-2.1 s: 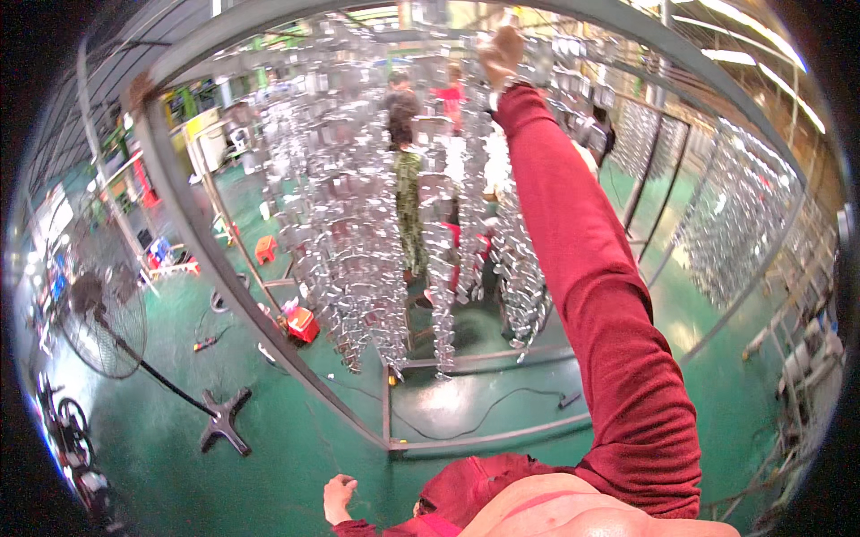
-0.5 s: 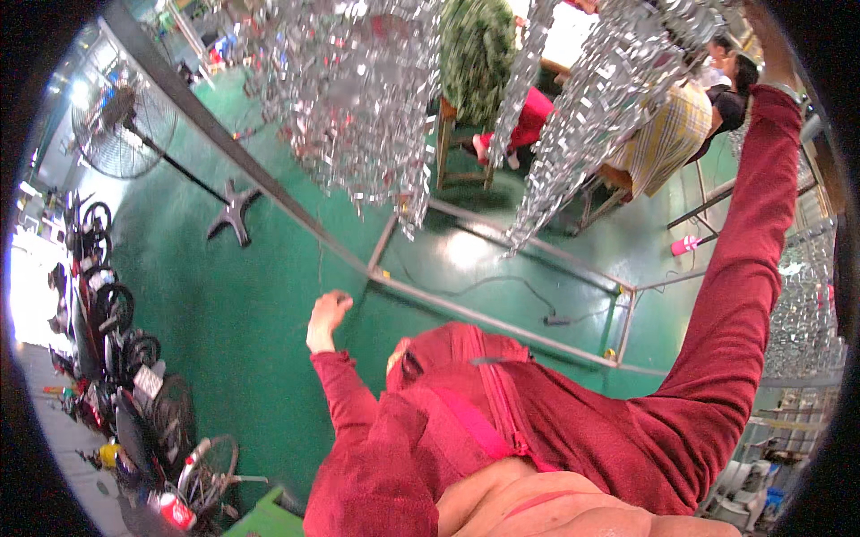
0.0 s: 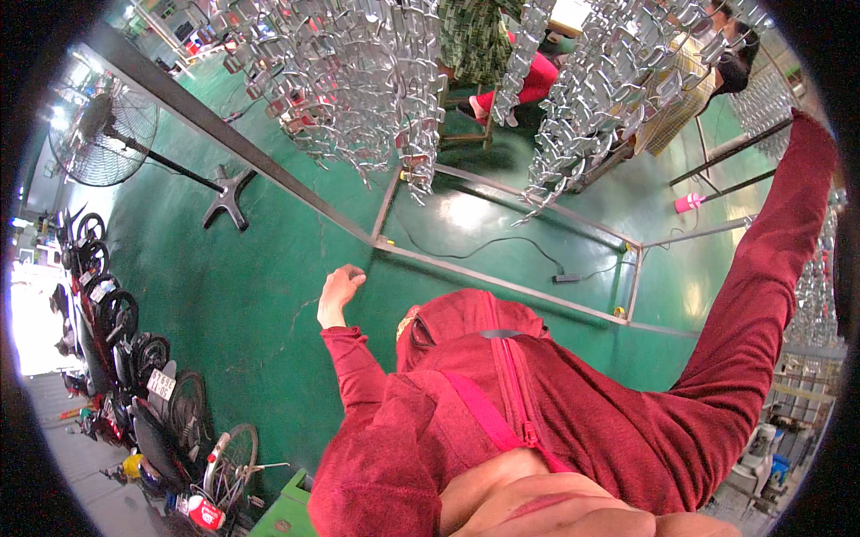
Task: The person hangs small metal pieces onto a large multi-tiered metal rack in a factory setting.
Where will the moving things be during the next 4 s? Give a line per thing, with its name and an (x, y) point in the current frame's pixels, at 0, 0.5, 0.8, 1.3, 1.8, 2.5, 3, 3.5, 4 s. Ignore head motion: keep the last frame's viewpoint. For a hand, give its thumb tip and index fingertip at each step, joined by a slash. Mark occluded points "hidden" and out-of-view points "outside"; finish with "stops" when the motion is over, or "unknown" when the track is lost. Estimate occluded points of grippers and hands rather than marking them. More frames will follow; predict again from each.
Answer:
string of metal buckles: hidden (688, 191) (673, 231) (526, 126) (588, 47) (598, 14) hidden hidden hidden
left hand: (363, 278)/(359, 271) (354, 261)/(351, 253) (360, 253)/(359, 244) (339, 258)/(337, 250) (320, 272)/(318, 265) (304, 287)/(302, 282) (313, 267)/(312, 257) (342, 266)/(337, 259) (350, 291)/(342, 284)

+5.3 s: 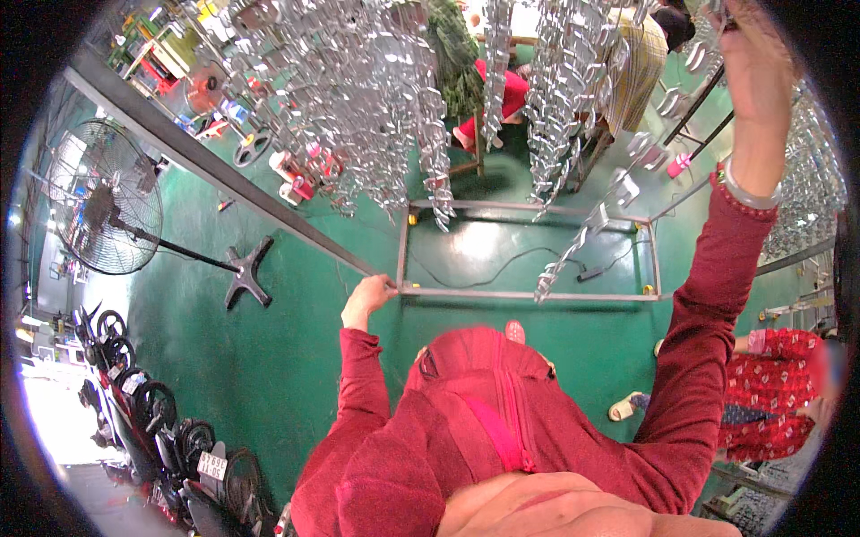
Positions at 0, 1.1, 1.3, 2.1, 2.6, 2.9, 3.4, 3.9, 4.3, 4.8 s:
string of metal buckles: (634, 164) (551, 37) (548, 30) hidden hidden hidden hidden hidden hidden hidden
string of metal buckles: hidden hidden hidden hidden hidden (605, 25) (605, 25) (604, 4) (614, 25) (634, 80)
left hand: (394, 293)/(390, 287) (353, 327)/(348, 322) (353, 331)/(349, 327) (350, 329)/(347, 323) (378, 293)/(371, 288) (391, 297)/(381, 293) (412, 304)/(402, 303) (418, 315)/(408, 312) (421, 313)/(412, 308) (411, 286)/(404, 279)

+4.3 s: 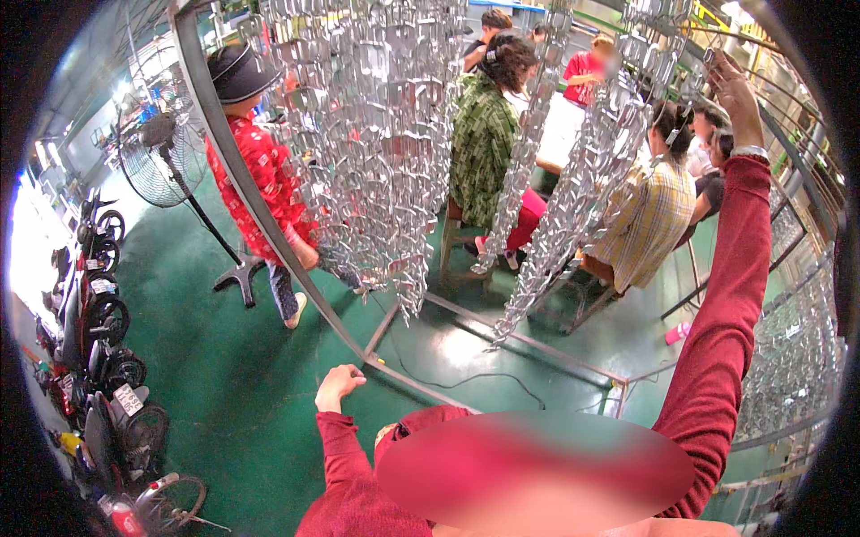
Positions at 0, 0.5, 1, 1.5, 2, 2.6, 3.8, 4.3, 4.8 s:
string of metal buckles: (632, 188) (620, 249) (591, 338) (475, 238) (523, 197) (544, 197) hidden hidden hidden
string of metal buckles: hidden hidden hidden hidden hidden hidden hidden (626, 143) (625, 172)
left hand: (362, 382)/(358, 375) (364, 357)/(362, 348) (357, 353)/(357, 344) (333, 351)/(332, 343) (318, 353)/(316, 347) (312, 359)/(312, 353) (329, 372)/(326, 366) (331, 389)/(325, 385) (335, 395)/(330, 391)

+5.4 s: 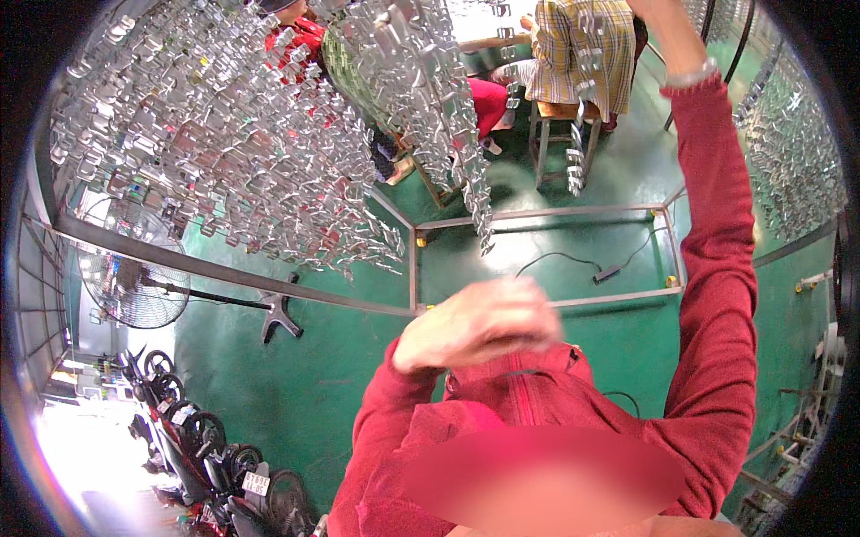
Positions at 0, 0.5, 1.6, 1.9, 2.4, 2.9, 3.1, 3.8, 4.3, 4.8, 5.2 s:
string of metal buckles: (585, 87) (585, 206) (324, 135) (313, 101) (329, 75) hidden hidden hidden hidden hidden hidden
string of metal buckles: hidden hidden hidden hidden hidden hidden hidden (480, 16) (486, 8) (522, 26) (537, 174)
left hand: (540, 354)/(551, 339) (577, 160)/(570, 134) outside outside unknown
right hand: outside (583, 148)/(589, 134) (657, 163)/(648, 151) (678, 176)/(667, 168) (683, 180)/(671, 173) (680, 93)/(673, 69) outside outside unknown

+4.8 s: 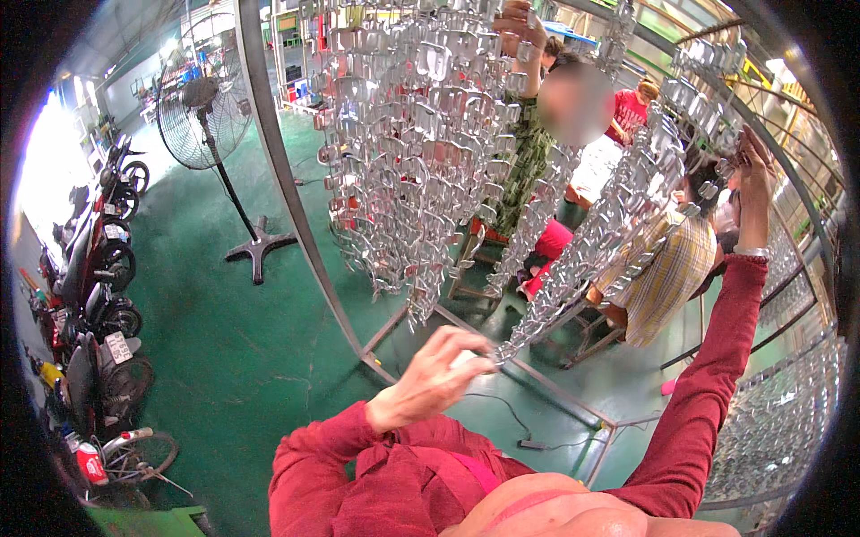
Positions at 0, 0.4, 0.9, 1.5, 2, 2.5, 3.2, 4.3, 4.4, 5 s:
string of metal buckles: (658, 244) (616, 360) (600, 395) (577, 319) (531, 212) (530, 162) hidden hidden hidden hidden
string of metal buckles: hidden hidden hidden hidden hidden (629, 198) (629, 198) (627, 222) (625, 218) (599, 230)
left hand: (471, 373)/(493, 367) (684, 339)/(699, 318) (649, 347)/(663, 329) (612, 193)/(616, 188) (580, 5)/(582, 6) outside outside (748, 51)/(724, 31) (743, 48)/(720, 29) (716, 69)/(711, 62)
right hand: (745, 142)/(746, 126) (720, 248)/(755, 235) (652, 331)/(722, 305) (655, 387)/(686, 348) (678, 408)/(687, 386) (693, 415)/(694, 403) (699, 413)/(696, 404) (700, 398)/(699, 390) stops

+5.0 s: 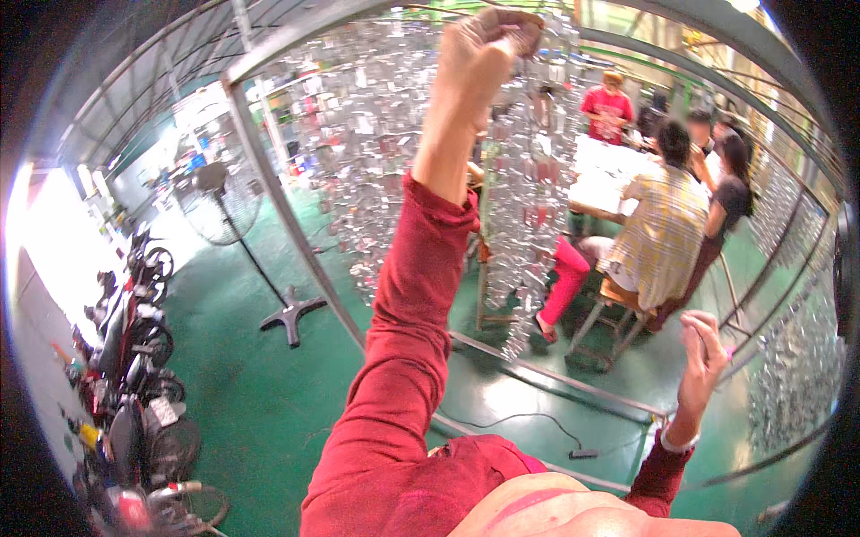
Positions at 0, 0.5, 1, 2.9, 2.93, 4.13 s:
string of metal buckles: (527, 201) (485, 284) (409, 339) (496, 439) (501, 440) (525, 470)
left hand: (534, 30)/(535, 27) (474, 151)/(480, 148) (368, 264)/(379, 260) (361, 57)/(383, 47) (374, 50)/(395, 41) (436, 15)/(448, 14)
right hand: (692, 330)/(685, 322) (600, 224)/(601, 184) (551, 270)/(557, 225) (504, 401)/(510, 389) (506, 404)/(512, 392) (528, 456)/(541, 453)

